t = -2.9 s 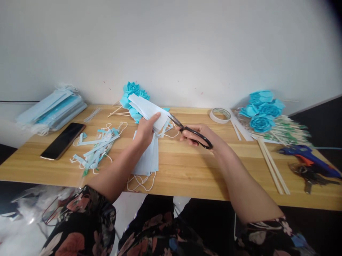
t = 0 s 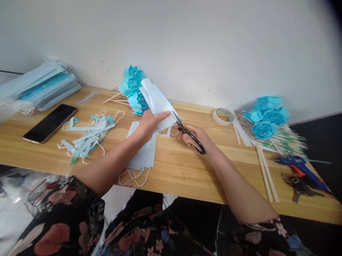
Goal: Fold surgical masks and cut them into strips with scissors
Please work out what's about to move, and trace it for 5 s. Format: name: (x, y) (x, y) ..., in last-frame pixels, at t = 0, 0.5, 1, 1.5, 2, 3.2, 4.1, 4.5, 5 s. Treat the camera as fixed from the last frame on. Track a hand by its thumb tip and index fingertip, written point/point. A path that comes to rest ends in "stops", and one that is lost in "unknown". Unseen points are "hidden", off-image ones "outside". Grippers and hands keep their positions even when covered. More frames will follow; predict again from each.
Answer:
light blue surgical mask: (158, 105) (158, 105) (158, 104) (158, 104) (158, 105) (161, 106) (164, 108) stops
left hand: (172, 112)/(166, 109) (172, 111)/(168, 110) (170, 111)/(167, 110) (170, 111)/(167, 110) (172, 112)/(168, 110) (173, 114)/(170, 113) (176, 116)/(171, 113) (177, 117)/(172, 115) (177, 117)/(173, 116)
right hand: (178, 135)/(172, 129) (177, 136)/(172, 130) (178, 136)/(172, 128) (178, 136)/(172, 128) (178, 136)/(173, 129) (177, 135)/(172, 129) (178, 134)/(176, 133) (178, 133)/(176, 132) (178, 133)/(181, 135)

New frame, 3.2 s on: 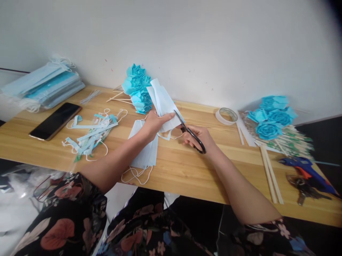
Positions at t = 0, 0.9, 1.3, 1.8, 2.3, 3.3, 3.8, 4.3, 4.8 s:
light blue surgical mask: (164, 105) (167, 107) (168, 108) (168, 108) (168, 108) (170, 113) stops
right hand: (179, 134)/(174, 128) (181, 133)/(179, 132) (181, 132)/(179, 131) (181, 132)/(184, 135) (180, 132)/(183, 135) (181, 133)/(179, 131) (181, 132)/(178, 131) (181, 132)/(181, 134) (181, 133)/(180, 134)

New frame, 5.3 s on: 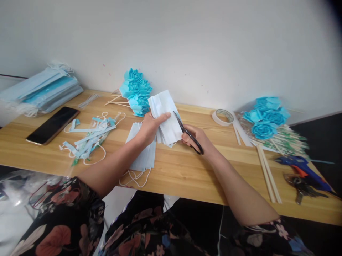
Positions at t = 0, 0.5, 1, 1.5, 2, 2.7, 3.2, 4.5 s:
light blue surgical mask: (166, 117) (167, 119) (169, 121) (168, 121) (170, 126) (170, 125) (170, 125) (171, 128)
left hand: (173, 114)/(168, 111) (174, 115)/(169, 113) (176, 117)/(171, 116) (176, 117)/(171, 117) (178, 120)/(173, 120) (178, 120)/(173, 119) (178, 120)/(173, 119) (175, 117)/(171, 116)

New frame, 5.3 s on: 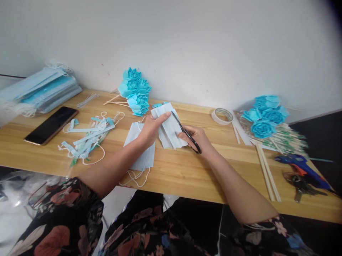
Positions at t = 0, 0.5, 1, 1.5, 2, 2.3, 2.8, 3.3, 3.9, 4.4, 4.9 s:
black-handled scissors: (184, 130) (184, 131) (184, 131) (184, 131) (184, 130) (184, 130) (184, 130) (184, 131) (185, 130) (185, 131) (191, 127)
light blue surgical mask: (169, 127) (170, 130) (171, 131) (172, 131) (171, 133) (172, 134) (173, 134) (173, 135) (172, 137) (171, 140) (171, 136)
left hand: (172, 112)/(170, 113) (173, 114)/(170, 116) (174, 115)/(170, 118) (174, 115)/(170, 117) (175, 116)/(170, 117) (176, 117)/(171, 119) (176, 117)/(171, 119) (175, 118)/(170, 119) (177, 119)/(172, 119) (179, 122)/(173, 124) (175, 116)/(169, 118)
right hand: (174, 135)/(176, 136) (175, 136)/(176, 135) (175, 135)/(178, 137) (174, 135)/(179, 139) (176, 134)/(178, 135) (177, 134)/(179, 137) (177, 134)/(181, 138) (176, 133)/(180, 138) (180, 133)/(180, 136) (179, 133)/(181, 137) (187, 128)/(178, 128)

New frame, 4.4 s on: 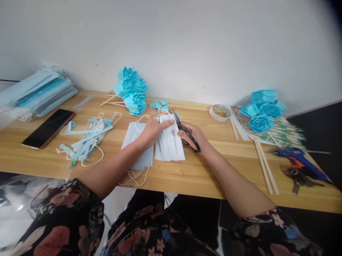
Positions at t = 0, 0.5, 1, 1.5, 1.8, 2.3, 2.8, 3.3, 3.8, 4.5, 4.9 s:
black-handled scissors: (183, 129) (187, 124) (206, 117) (224, 111) (221, 111) (214, 113) (210, 115) (208, 115) (208, 116) (210, 115) (208, 117)
light blue surgical mask: (169, 138) (169, 134) (184, 127) (206, 108) (204, 110) (197, 113) (193, 115) (192, 115) (191, 116) (193, 116) (192, 127)
mask edge strip with ear loop: hidden hidden (195, 152) (195, 152) (183, 142) (34, 96) (108, 129) hidden hidden hidden hidden
left hand: (176, 120)/(170, 122) (172, 114)/(166, 116) (167, 107)/(162, 108) (176, 142)/(180, 128) (165, 124)/(169, 127) (64, 84)/(63, 83) (109, 130)/(108, 121) (156, 117)/(155, 118) unknown
right hand: (176, 131)/(179, 135) (184, 126)/(175, 126) (195, 125)/(189, 114) (215, 110)/(209, 110) (214, 111)/(208, 108) (205, 115)/(201, 108) (201, 117)/(197, 110) (200, 118)/(193, 110) (198, 118)/(192, 110) (200, 117)/(195, 110) (202, 122)/(204, 113)

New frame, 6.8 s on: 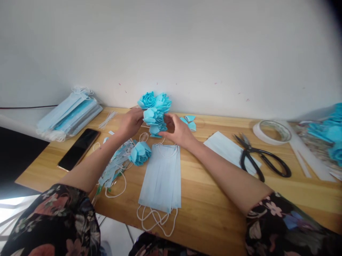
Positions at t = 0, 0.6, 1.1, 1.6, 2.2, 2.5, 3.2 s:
blue mask rose on a stick: (147, 101) (147, 101) (147, 101) (144, 99) (154, 93) (152, 92) (150, 99)
left hand: (144, 118)/(146, 122) (145, 117)/(147, 120) (134, 109)/(136, 104) (134, 104)/(134, 106) (143, 101)/(143, 104) (144, 103)/(142, 106) (142, 105)/(141, 108)
right hand: (157, 133)/(162, 115) (162, 127)/(164, 111) (170, 119)/(169, 108) (172, 117)/(170, 108) stops

